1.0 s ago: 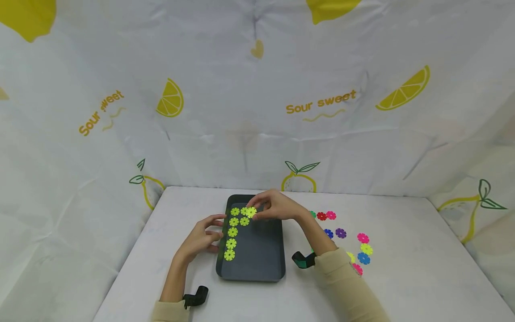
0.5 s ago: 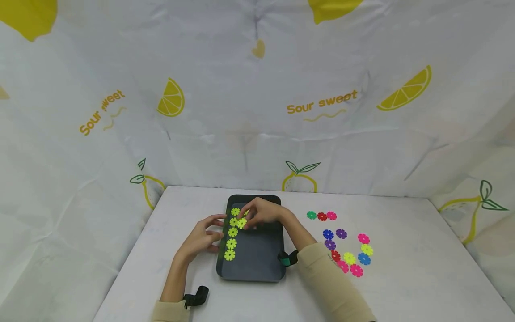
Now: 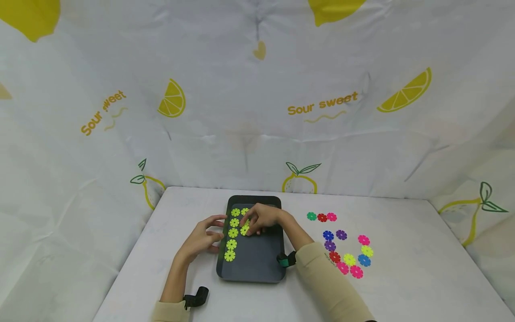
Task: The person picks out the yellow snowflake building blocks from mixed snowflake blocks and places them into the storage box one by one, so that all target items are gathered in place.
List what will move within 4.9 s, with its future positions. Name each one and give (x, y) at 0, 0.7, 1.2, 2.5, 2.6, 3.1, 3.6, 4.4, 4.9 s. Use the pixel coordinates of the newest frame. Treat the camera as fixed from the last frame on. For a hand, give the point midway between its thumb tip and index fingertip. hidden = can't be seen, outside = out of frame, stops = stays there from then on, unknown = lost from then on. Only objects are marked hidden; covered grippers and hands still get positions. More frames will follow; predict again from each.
right hand: (249, 232) (251, 232) (252, 232) (323, 229) (331, 232) (363, 247) (373, 253) (376, 254) (378, 257)

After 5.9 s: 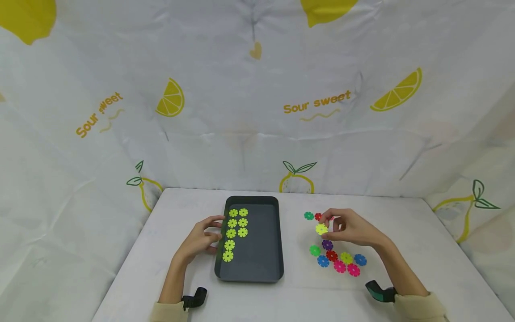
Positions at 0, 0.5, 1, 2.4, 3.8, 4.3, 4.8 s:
yellow snowflake block: (321, 229) (276, 226) (250, 223) (242, 245) stops
right hand: (329, 234) (284, 230) (256, 227) (247, 244) (277, 233) (315, 237) (343, 254)

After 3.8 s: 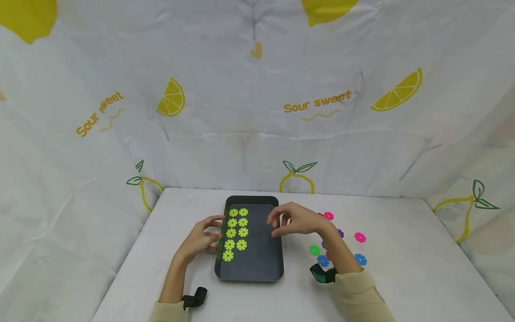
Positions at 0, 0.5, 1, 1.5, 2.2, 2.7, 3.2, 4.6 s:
yellow snowflake block: (347, 257) (347, 257) (347, 257) (344, 256) (343, 249) (343, 249) (344, 249) (247, 243)
right hand: (277, 233) (315, 237) (343, 254) (350, 258) (348, 254) (349, 253) (350, 253) (255, 246)

